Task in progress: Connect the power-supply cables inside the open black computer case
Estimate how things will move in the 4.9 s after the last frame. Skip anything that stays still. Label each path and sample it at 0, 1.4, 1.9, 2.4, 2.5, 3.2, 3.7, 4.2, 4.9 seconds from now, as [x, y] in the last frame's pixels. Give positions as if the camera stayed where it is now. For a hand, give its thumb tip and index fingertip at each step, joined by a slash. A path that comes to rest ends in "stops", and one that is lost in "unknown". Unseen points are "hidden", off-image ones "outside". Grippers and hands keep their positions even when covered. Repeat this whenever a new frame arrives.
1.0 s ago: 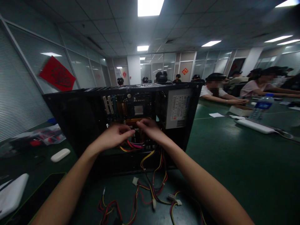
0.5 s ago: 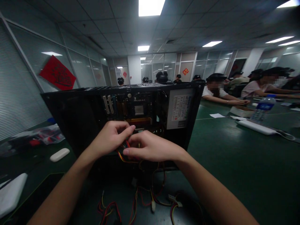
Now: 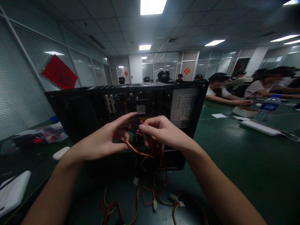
left hand: [131, 147]/[136, 115] [136, 140]/[137, 120] [135, 139]/[137, 121] [133, 137]/[136, 121] [134, 135]/[137, 122] [134, 130]/[137, 129] [137, 133]/[139, 131] stops
right hand: [137, 127]/[143, 139] [133, 128]/[141, 139] [133, 129]/[141, 139] [139, 131]/[131, 127] [139, 132]/[133, 130] [146, 132]/[145, 130] [145, 134]/[143, 131] stops

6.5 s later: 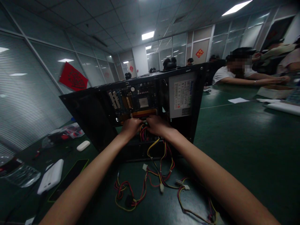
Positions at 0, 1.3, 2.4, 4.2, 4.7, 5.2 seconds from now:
right hand: [149, 128]/[147, 125] [149, 127]/[147, 125] [147, 123]/[146, 122] [153, 123]/[153, 124] stops

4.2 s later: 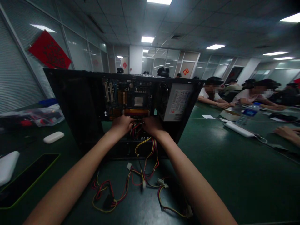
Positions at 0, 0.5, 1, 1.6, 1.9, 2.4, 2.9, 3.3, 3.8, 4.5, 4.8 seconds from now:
left hand: [133, 123]/[135, 122] [134, 122]/[134, 122] [133, 122]/[132, 123] [133, 122]/[132, 123] [128, 119]/[129, 119] [133, 122]/[133, 122] [135, 123]/[137, 124] [132, 123]/[137, 119] [132, 125]/[135, 118] [133, 125]/[137, 122] [137, 127]/[138, 129]
right hand: [143, 123]/[143, 124] [142, 122]/[143, 124] [142, 122]/[143, 123] [142, 122]/[143, 124] [141, 122]/[141, 124] [138, 129]/[142, 134] [137, 128]/[136, 128] [135, 128]/[131, 123] [134, 131]/[129, 122] [135, 130]/[133, 127] [141, 139]/[143, 137]

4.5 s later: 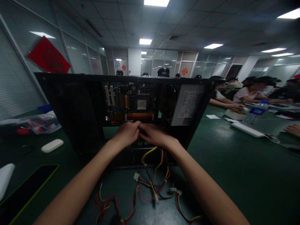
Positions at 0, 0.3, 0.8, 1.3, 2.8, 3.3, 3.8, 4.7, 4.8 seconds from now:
black motherboard power connector with multicolored wire bundle: [140, 135] [144, 135] [144, 137] [140, 128] [137, 135] [138, 123] [143, 121] stops
left hand: [137, 130]/[141, 127] [141, 133]/[142, 134] [141, 134]/[141, 136] [137, 118]/[138, 127] [139, 118]/[134, 132] [134, 113]/[137, 119] [145, 126]/[145, 120] [139, 125]/[143, 116] [140, 126]/[144, 115]
right hand: [140, 135]/[137, 132] [146, 144]/[147, 142] [145, 147]/[147, 147] [143, 117]/[145, 128] unknown

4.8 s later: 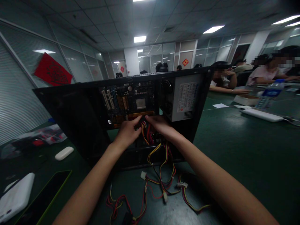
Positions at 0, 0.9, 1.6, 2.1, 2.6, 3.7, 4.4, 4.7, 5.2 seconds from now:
left hand: [141, 126]/[144, 115] [142, 124]/[144, 115] [140, 124]/[144, 116] [139, 125]/[143, 117] [140, 125]/[143, 121] [140, 126]/[142, 123] stops
right hand: [144, 116]/[147, 125] [147, 115]/[147, 119] [145, 118]/[144, 117] stops

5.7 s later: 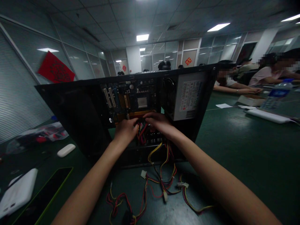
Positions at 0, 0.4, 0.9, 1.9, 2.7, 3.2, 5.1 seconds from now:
left hand: [139, 124]/[141, 121] [140, 125]/[142, 121] [139, 127]/[142, 123] [135, 127]/[138, 126] [140, 124]/[142, 120] [138, 124]/[141, 121] [138, 126]/[140, 127]
right hand: [146, 120]/[143, 118] [146, 119]/[144, 118] [148, 120]/[143, 120] [150, 122]/[145, 119] [148, 120]/[143, 115] [149, 123]/[146, 120] [148, 126]/[142, 123]

